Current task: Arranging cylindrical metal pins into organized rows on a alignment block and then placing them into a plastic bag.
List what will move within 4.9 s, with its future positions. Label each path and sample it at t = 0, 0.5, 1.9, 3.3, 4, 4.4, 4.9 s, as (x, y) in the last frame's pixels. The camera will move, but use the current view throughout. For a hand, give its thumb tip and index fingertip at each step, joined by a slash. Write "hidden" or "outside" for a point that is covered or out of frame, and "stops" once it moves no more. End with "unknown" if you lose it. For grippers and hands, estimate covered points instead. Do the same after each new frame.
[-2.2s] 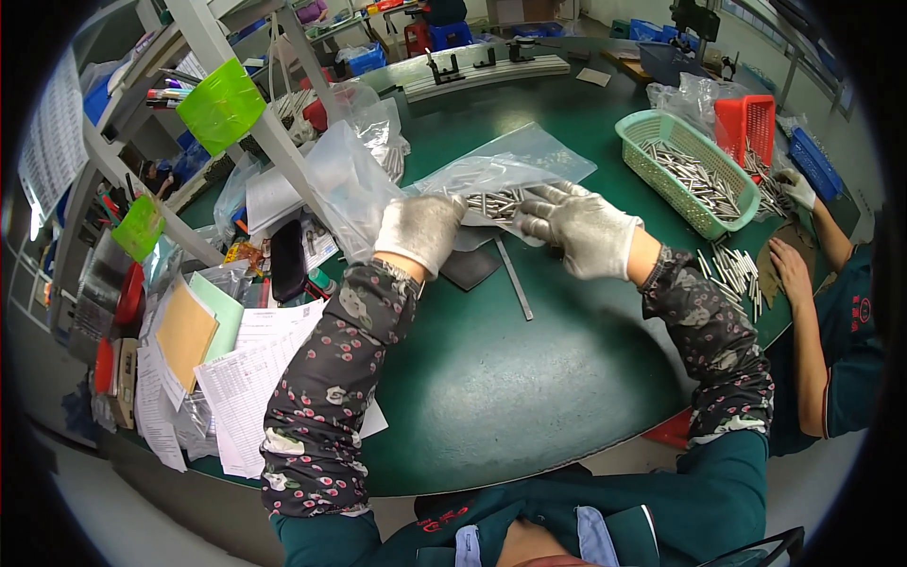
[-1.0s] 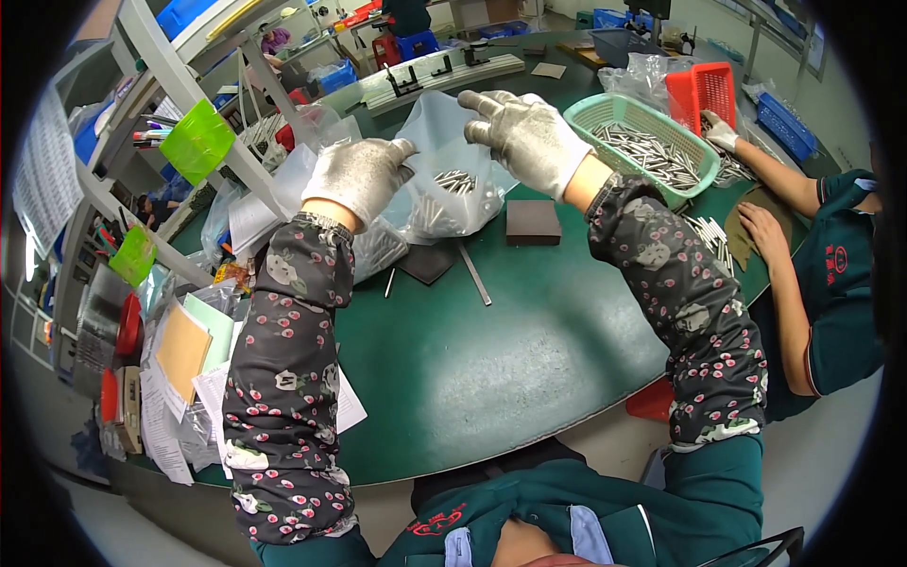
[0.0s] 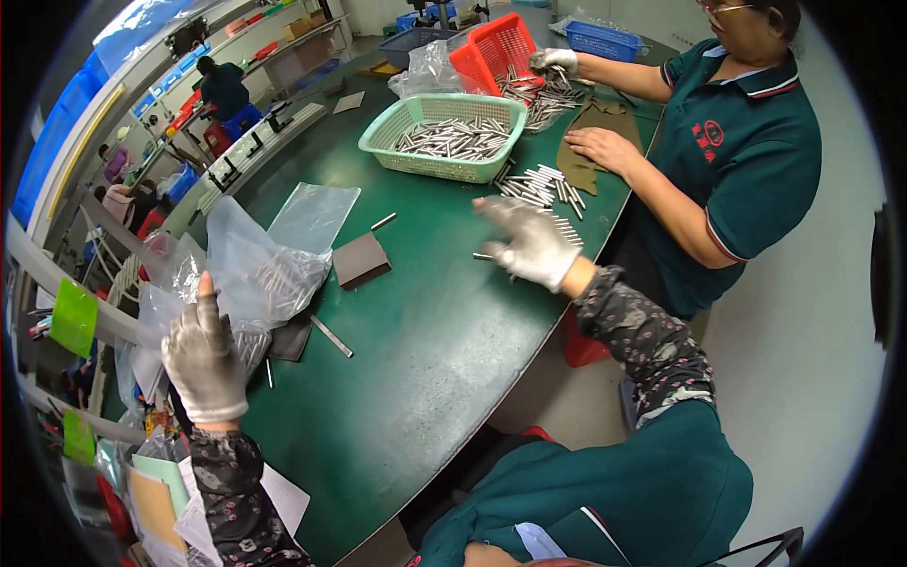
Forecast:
bunch of cylindrical metal pins: (544, 198) (537, 213) (513, 227) (382, 433) (399, 418) (392, 427) (387, 424)
left hand: (214, 323)/(204, 274) (489, 335)/(458, 271) (537, 289)/(509, 234) (392, 445)/(354, 409) (415, 430)/(377, 385) (413, 449)/(375, 411) (435, 464)/(405, 419)
right hand: (485, 249)/(477, 205) (529, 208)/(532, 182) (518, 252)/(520, 224) (402, 405)/(387, 373) (433, 386)/(412, 374) (449, 385)/(437, 382) (467, 366)/(452, 357)

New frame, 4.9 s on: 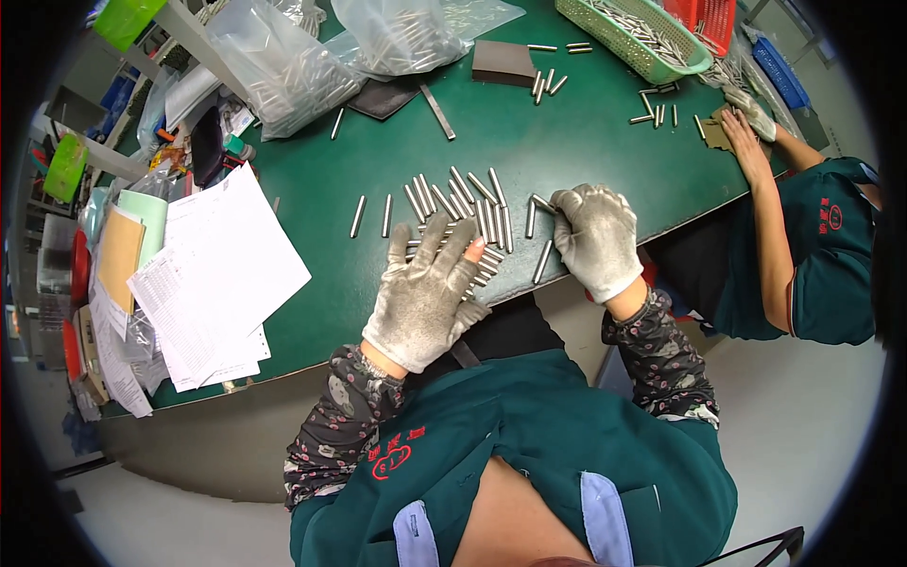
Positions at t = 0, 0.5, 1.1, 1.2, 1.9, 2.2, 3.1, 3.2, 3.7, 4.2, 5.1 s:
bunch of cylindrical metal pins: (465, 231) (466, 232) (467, 230) (469, 229) (460, 233) (454, 240) (449, 246) (448, 246) (452, 246) (454, 247) (448, 256)
left hand: (477, 311)/(483, 238) (482, 310)/(478, 240) (488, 310)/(494, 252) (498, 311)/(502, 253) (463, 310)/(485, 281) (453, 327)/(450, 275) (444, 319)/(424, 265) (442, 318)/(424, 266) (444, 317)/(429, 269) (441, 300)/(429, 262) (426, 331)/(378, 286)
right hand: (568, 220)/(558, 203) (549, 269)/(536, 252) (546, 265)/(526, 249) (548, 266)/(528, 250) (531, 290)/(510, 277) (506, 304)/(496, 288) (513, 282)/(507, 267) (508, 277)/(508, 262) (515, 266)/(507, 252) (469, 313)/(457, 265) (488, 313)/(476, 266)

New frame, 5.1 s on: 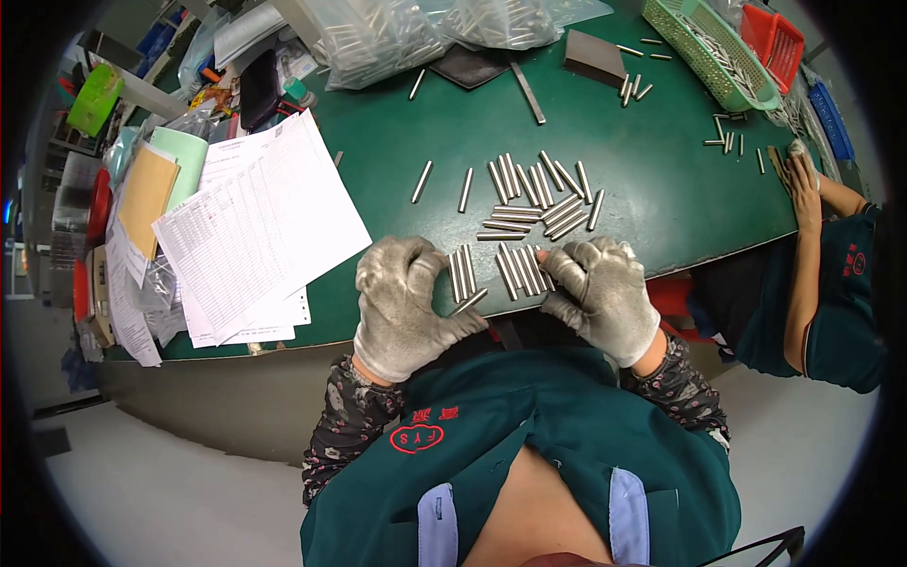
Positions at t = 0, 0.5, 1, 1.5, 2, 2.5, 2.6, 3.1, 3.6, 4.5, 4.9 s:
left hand: (482, 315)/(441, 261) (469, 311)/(449, 260) (458, 318)/(442, 300) (419, 293)/(401, 291) (436, 291)/(415, 287) (424, 290)/(417, 279) (426, 290)/(417, 278) (473, 306)/(447, 258) (497, 300)/(481, 257) (476, 236)/(474, 221) (442, 276)/(425, 271)
right hand: (548, 306)/(545, 257) (547, 301)/(545, 255) (499, 268)/(478, 252) (479, 274)/(467, 266) (471, 270)/(473, 254) (455, 302)/(458, 253) (448, 299)/(454, 250) (589, 243)/(581, 183) (581, 260)/(563, 243) (579, 246)/(587, 238) (575, 264)/(587, 266)

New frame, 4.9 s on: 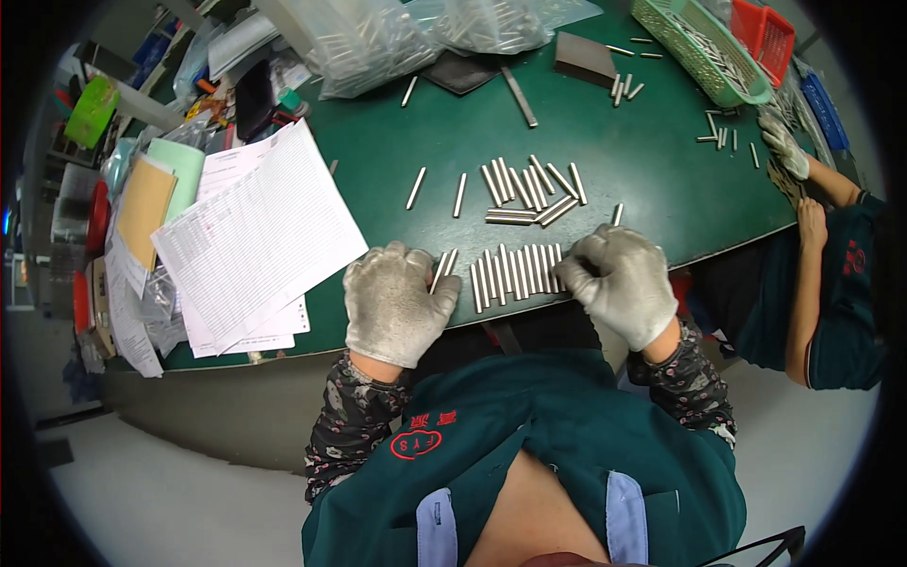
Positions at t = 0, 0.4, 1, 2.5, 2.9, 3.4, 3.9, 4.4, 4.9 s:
bunch of cylindrical metal pins: (513, 255) (511, 255) (510, 262) (511, 264) (530, 266) stops
left hand: (439, 281)/(421, 277) (454, 302)/(445, 274) (451, 310)/(448, 256) (492, 327)/(480, 244) (519, 315)/(507, 246) stops
right hand: (570, 266)/(582, 267) (608, 238)/(611, 231) (611, 250)/(590, 232) (557, 302)/(556, 234) (553, 304)/(554, 241) (587, 206)/(587, 185) (625, 232)/(627, 230) (570, 223)/(562, 210) (598, 243)/(607, 241)

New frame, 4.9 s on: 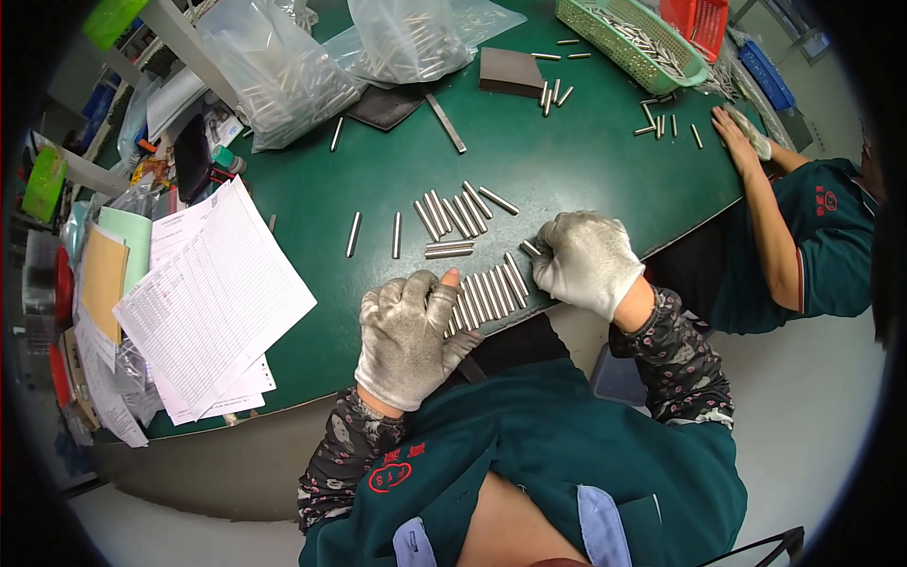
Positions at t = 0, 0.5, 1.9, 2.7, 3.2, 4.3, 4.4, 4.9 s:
bunch of cylindrical metal pins: (479, 289) (483, 290) (476, 292) (468, 296) (461, 298) (469, 303) (451, 311) (444, 316)
left hand: (474, 337)/(453, 275) (474, 336)/(451, 276) (433, 245)/(428, 241) (370, 323)/(360, 321) (406, 357)/(374, 292) (472, 391)/(470, 287) (454, 394)/(452, 294) (443, 400)/(447, 307)
right hand: (546, 256)/(555, 252) (557, 261)/(536, 247) (563, 248)/(566, 245) (547, 279)/(527, 248) (528, 323)/(510, 242) (515, 359)/(469, 287) (508, 360)/(458, 292) (506, 369)/(453, 293)

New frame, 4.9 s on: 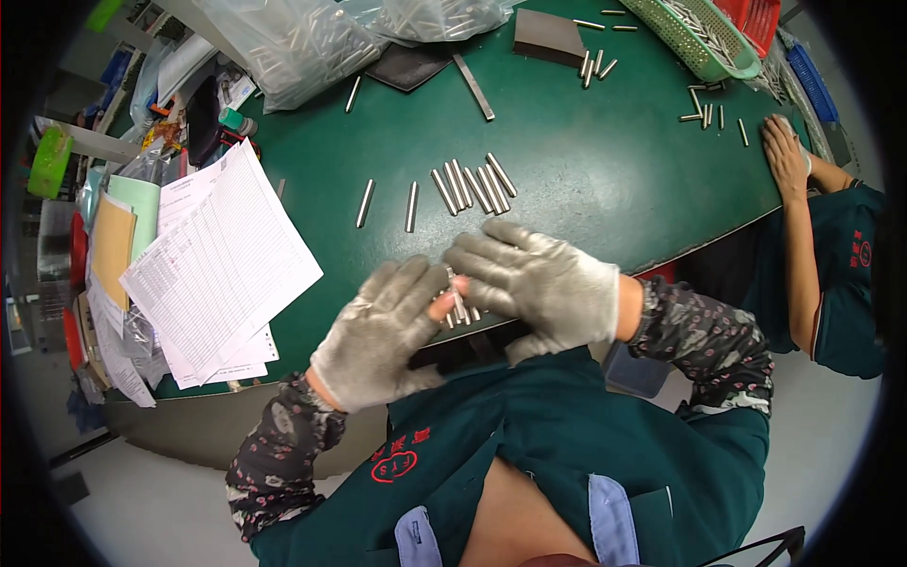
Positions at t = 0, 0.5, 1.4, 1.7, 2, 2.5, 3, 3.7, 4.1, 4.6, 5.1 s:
bunch of cylindrical metal pins: (456, 295) (498, 287) (498, 278) (493, 276) (507, 270) (509, 266) (492, 280) (494, 279) (485, 282) (491, 280) (513, 277)
left hand: (448, 383)/(460, 288) (478, 380)/(493, 282) (459, 365)/(453, 263) (474, 340)/(443, 249) (506, 322)/(460, 237) (514, 305)/(474, 237) (461, 325)/(402, 242) (405, 299)/(387, 301) (434, 296)/(406, 282) (468, 275)/(446, 262) (496, 284)/(472, 247)
right hand: (517, 358)/(467, 273) (548, 348)/(498, 269) (572, 316)/(569, 201) (565, 300)/(558, 218) (575, 298)/(586, 227) (582, 281)/(587, 239) (535, 307)/(531, 224) (557, 232)/(546, 202) (538, 249)/(532, 220) (540, 249)/(531, 220) (549, 252)/(544, 227)

